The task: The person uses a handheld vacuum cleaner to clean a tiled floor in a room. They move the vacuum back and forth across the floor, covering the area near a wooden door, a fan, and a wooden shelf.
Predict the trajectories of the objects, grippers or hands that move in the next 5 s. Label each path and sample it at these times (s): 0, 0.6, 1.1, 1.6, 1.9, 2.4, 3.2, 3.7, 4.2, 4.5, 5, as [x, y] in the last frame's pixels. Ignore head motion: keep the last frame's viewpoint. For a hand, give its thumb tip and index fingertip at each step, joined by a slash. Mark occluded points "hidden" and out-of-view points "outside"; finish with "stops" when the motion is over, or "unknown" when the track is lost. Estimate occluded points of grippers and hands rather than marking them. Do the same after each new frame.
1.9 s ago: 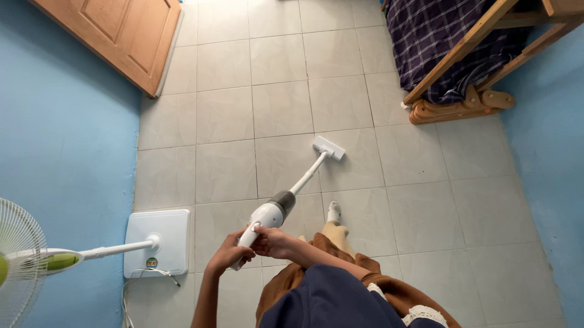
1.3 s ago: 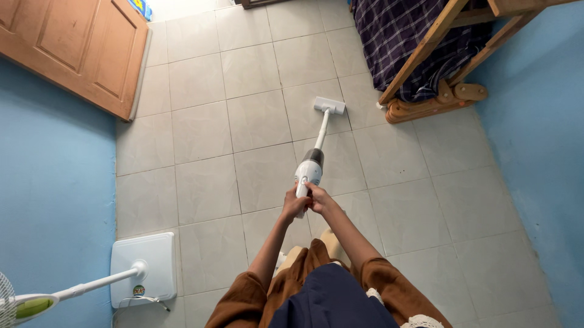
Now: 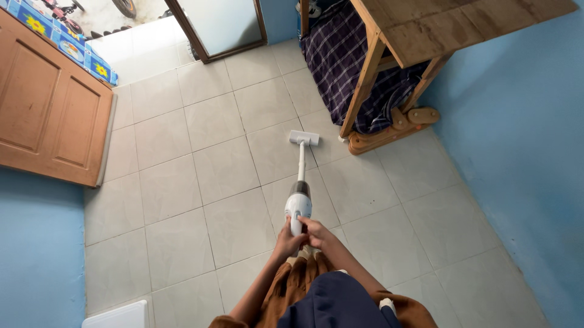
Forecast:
white stick vacuum cleaner: [300, 189] [307, 143] [311, 140] [305, 115] [289, 130] [284, 133] [259, 152] [270, 122] [254, 152] [251, 162] [259, 122]
left hand: [304, 235]/[291, 217] [316, 178]/[291, 167] [320, 178]/[307, 165] [315, 146]/[306, 136] [288, 160]/[283, 163] [278, 159]/[273, 165] [253, 181]/[246, 187] [280, 150]/[268, 151] [257, 180]/[245, 184] [257, 190]/[248, 197] [272, 153]/[264, 152]
right hand: [300, 215]/[293, 222] [308, 159]/[301, 173] [319, 163]/[317, 177] [302, 133]/[303, 147] [282, 157]/[281, 168] [273, 157]/[272, 169] [249, 182]/[252, 193] [270, 142]/[270, 152] [251, 183]/[253, 195] [251, 195]/[252, 206] [265, 147]/[263, 152]

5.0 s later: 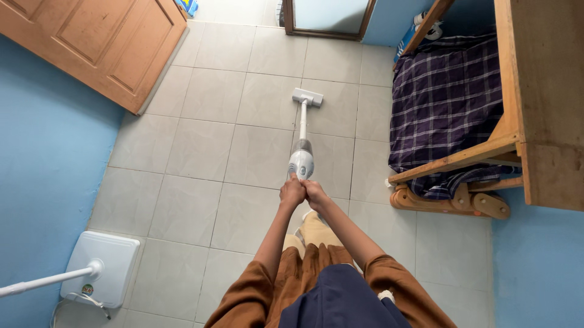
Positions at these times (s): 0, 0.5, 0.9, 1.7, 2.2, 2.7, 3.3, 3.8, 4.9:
white stick vacuum cleaner: [303, 147] [273, 179] [259, 201] [262, 129] [210, 160] [223, 137] [221, 124] [171, 194] [198, 104]
left hand: [301, 184]/[293, 178] [268, 222]/[258, 219] [252, 248]/[243, 251] [264, 162]/[254, 164] [189, 198]/[188, 199] [216, 175]/[209, 171] [219, 160]/[206, 150] [142, 249]/[136, 230] [199, 140]/[187, 126]
right hand: [297, 176]/[292, 180] [263, 216]/[263, 220] [247, 238]/[247, 249] [261, 154]/[259, 163] [196, 188]/[192, 206] [221, 161]/[219, 178] [221, 142]/[217, 153] [159, 227]/[158, 243] [199, 122]/[196, 130]

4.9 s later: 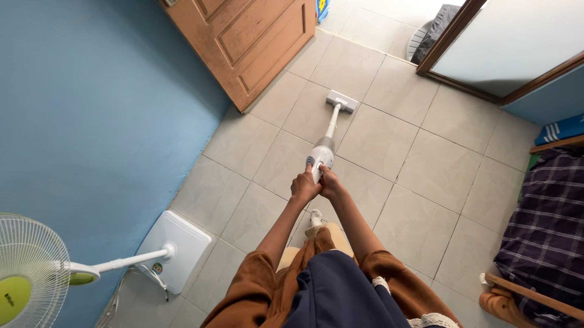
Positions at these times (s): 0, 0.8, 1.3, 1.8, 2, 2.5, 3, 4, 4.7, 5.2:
white stick vacuum cleaner: [326, 145] [307, 156] [238, 198] [236, 183] [251, 154] [273, 120] [224, 143] [220, 156] [198, 180] [195, 190]
left hand: [319, 186]/[307, 165] [291, 194]/[286, 180] [197, 246]/[198, 231] [209, 227]/[203, 215] [230, 193]/[224, 181] [261, 154]/[252, 146] [193, 176]/[191, 167] [195, 191]/[191, 186] [177, 224]/[176, 220] [164, 243]/[167, 234]
right hand: [320, 162]/[310, 167] [299, 173]/[290, 180] [213, 219]/[206, 231] [222, 204]/[216, 215] [242, 173]/[237, 183] [262, 134]/[259, 145] [204, 165]/[201, 180] [209, 180]/[206, 194] [191, 205]/[192, 213] [180, 219]/[178, 230]

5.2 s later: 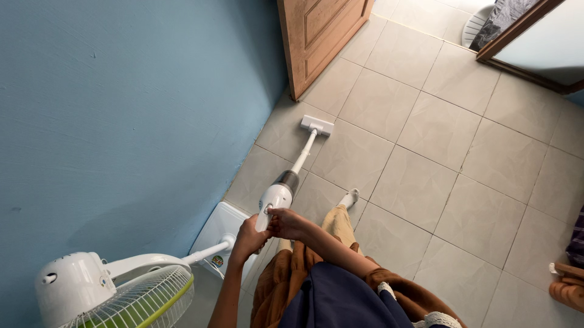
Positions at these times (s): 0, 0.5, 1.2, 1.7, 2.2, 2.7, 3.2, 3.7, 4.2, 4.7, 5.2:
white stick vacuum cleaner: [287, 180] [313, 142] [344, 108] [351, 83] [362, 49] [342, 56] [378, 55] [383, 65] [364, 100] [394, 90] [397, 88]
left hand: [270, 233]/[268, 224] [296, 184]/[293, 177] [336, 146]/[329, 139] [337, 120]/[331, 113] [346, 80]/[340, 74] [313, 68]/[312, 67] [362, 79]/[356, 74] [369, 86]/[362, 83] [330, 118]/[333, 116] [367, 114]/[367, 111] [371, 111]/[370, 108]
right hand: [269, 210]/[268, 221] [297, 165]/[294, 174] [335, 130]/[327, 138] [341, 107]/[334, 112] [352, 67]/[343, 72] [322, 76]/[317, 83] [362, 80]/[353, 85] [363, 88]/[355, 92] [333, 120]/[324, 127] [371, 105]/[360, 111] [372, 102]/[362, 109]

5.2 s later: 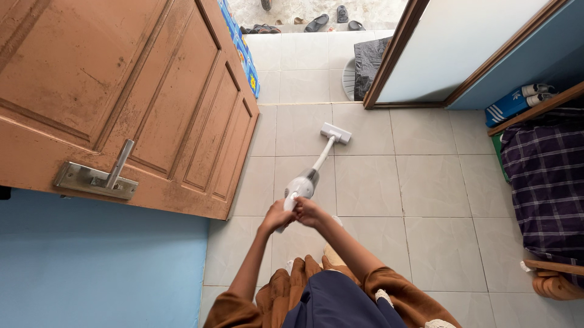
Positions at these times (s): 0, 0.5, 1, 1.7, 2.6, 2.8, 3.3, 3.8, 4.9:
white stick vacuum cleaner: [309, 177] [305, 190] [326, 169] [293, 215] [357, 168] [360, 168] [356, 200] [361, 212] [376, 197]
left hand: [294, 216]/[293, 211] [286, 231]/[284, 224] [315, 208]/[313, 205] [257, 261]/[260, 253] [346, 207]/[343, 202] [350, 206]/[346, 200] [344, 245]/[342, 240] [352, 263]/[346, 256] [370, 241]/[365, 237]
right hand: [295, 195]/[289, 203] [288, 210]/[282, 219] [314, 187]/[307, 194] [266, 236]/[260, 242] [343, 189]/[335, 194] [344, 186]/[336, 192] [337, 222]/[329, 229] [339, 236]/[333, 242] [362, 218]/[352, 225]

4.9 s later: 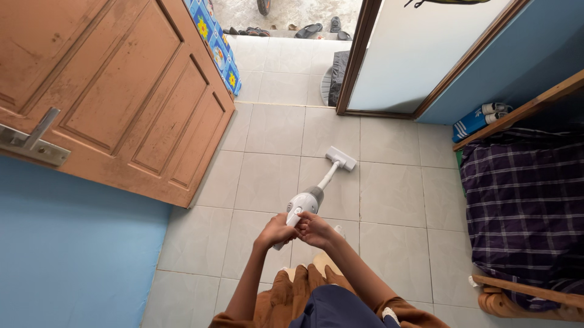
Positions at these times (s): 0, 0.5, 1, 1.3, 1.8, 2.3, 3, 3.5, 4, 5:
white stick vacuum cleaner: [314, 194] [315, 199] [344, 174] [343, 176] [322, 199] [325, 194] [345, 168] [322, 206] [326, 216] [379, 182]
left hand: [296, 234]/[294, 230] [295, 238]/[293, 238] [332, 212]/[328, 210] [331, 216]/[326, 211] [310, 233]/[305, 236] [314, 228]/[310, 231] [336, 203]/[331, 201] [299, 237]/[298, 237] [302, 250]/[303, 245] [373, 219]/[370, 219]
right hand: [300, 213]/[293, 220] [302, 217]/[294, 224] [334, 194]/[325, 197] [334, 197]/[324, 200] [309, 211]/[299, 220] [316, 210]/[305, 218] [337, 188]/[328, 189] [307, 217]/[297, 224] [311, 228]/[300, 234] [372, 200]/[360, 205]

